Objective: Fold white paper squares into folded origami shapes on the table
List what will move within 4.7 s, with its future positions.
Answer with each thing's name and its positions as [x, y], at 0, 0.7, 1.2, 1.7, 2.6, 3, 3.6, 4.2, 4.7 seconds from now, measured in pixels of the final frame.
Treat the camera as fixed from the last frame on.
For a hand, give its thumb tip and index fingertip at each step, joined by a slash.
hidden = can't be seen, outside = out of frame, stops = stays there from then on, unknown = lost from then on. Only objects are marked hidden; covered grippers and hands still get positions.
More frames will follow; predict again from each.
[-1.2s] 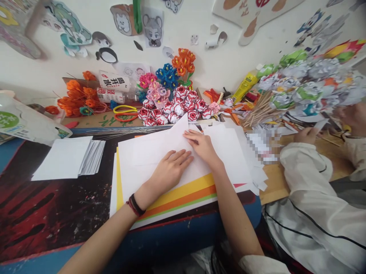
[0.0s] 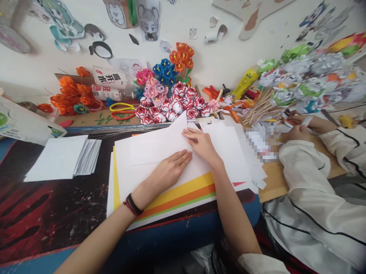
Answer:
left hand: [182, 166]/[194, 157] [184, 164]/[196, 151] [184, 164]/[195, 151] [184, 164]/[195, 152] [184, 164]/[195, 152] [185, 165]/[195, 153] [191, 172]/[194, 160] [182, 173]/[191, 160] [141, 174]/[151, 157]

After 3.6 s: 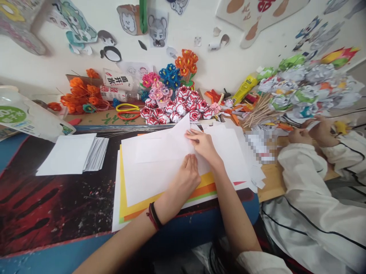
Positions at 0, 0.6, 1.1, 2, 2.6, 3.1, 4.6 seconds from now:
left hand: [194, 171]/[197, 159] [185, 171]/[194, 159] [147, 171]/[156, 155] [170, 151]/[177, 141] [162, 152]/[173, 140] stops
right hand: [193, 141]/[183, 135] [192, 141]/[182, 135] [192, 141]/[183, 135] [193, 141]/[183, 136] [166, 158]/[176, 160] [165, 159]/[174, 162] [188, 145]/[191, 153]

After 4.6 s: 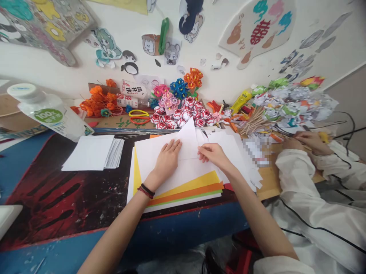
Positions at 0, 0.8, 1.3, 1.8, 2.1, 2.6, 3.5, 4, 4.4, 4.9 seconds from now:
left hand: [174, 154]/[183, 143] [184, 161]/[177, 164] [178, 162]/[171, 166] [161, 166]/[152, 169] [150, 166]/[143, 169] [164, 152]/[164, 156] [163, 153]/[163, 157] [163, 153]/[163, 157] [162, 152]/[161, 151] [164, 155]/[158, 148]
right hand: [197, 147]/[199, 154] [188, 142]/[188, 149] [188, 143]/[189, 149] [188, 143]/[188, 149] [188, 144]/[188, 150] [168, 165]/[173, 169] [184, 163]/[191, 166] [201, 160]/[208, 162] [205, 155]/[211, 160] [204, 153]/[200, 155]

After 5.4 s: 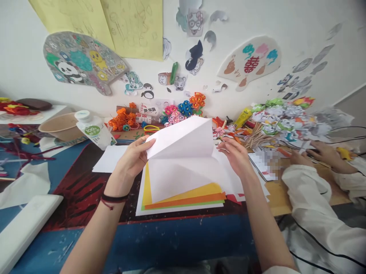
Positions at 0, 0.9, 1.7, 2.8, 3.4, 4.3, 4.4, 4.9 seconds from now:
white folded paper sheet: [183, 139] [175, 156] [179, 156] [184, 166] [182, 164] [185, 164] stops
left hand: [157, 142]/[156, 138] [148, 163]/[148, 161] [174, 154]/[177, 153] [153, 197]/[160, 183] [164, 172]/[160, 170] [166, 160]/[165, 158] [170, 160]/[168, 158] [183, 158]/[178, 161]
right hand: [227, 145]/[223, 139] [170, 166]/[167, 156] [176, 161]/[177, 150] [175, 157]/[174, 146] [176, 157]/[173, 149] [184, 159]/[186, 158] stops

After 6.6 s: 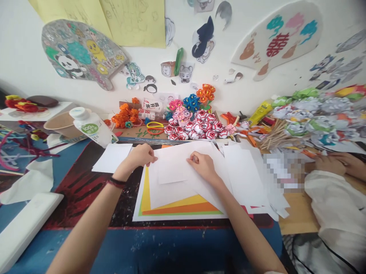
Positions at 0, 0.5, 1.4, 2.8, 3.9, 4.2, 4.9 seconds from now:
white folded paper sheet: [184, 167] [189, 167] [185, 166] [188, 165] [186, 174] [174, 174] [174, 180]
left hand: [158, 162]/[153, 164] [176, 171]/[179, 164] [175, 171]/[177, 167] [175, 171]/[178, 166] [161, 166]/[161, 171] [144, 159]/[148, 162] [175, 152]/[175, 155]
right hand: [189, 160]/[192, 161] [182, 158]/[186, 165] [175, 160]/[182, 162] [204, 160]/[212, 162] [202, 177]/[201, 163] [186, 157]/[189, 157] [180, 154]/[179, 157]

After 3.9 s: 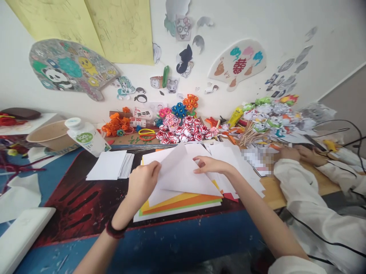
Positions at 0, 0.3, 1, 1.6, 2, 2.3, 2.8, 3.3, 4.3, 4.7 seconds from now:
white folded paper sheet: [180, 171] [170, 171] [170, 178] [171, 178] [170, 178] [170, 177] [169, 177] [173, 176] [175, 176] [174, 168]
left hand: [159, 166]/[158, 170] [145, 158]/[147, 163] [169, 153]/[169, 156] [172, 155]/[173, 157] [173, 155]/[173, 157] [174, 155]/[173, 157] [169, 154]/[168, 154] [160, 157]/[158, 162] [161, 164]/[158, 171] [161, 156]/[159, 160]
right hand: [194, 172]/[192, 162] [180, 156]/[182, 156] [174, 154]/[173, 157] [176, 156]/[174, 159] [176, 155]/[175, 159] [176, 155]/[174, 158] [176, 153]/[175, 157] [177, 153]/[177, 153] [179, 153]/[180, 158] [184, 149]/[183, 156]

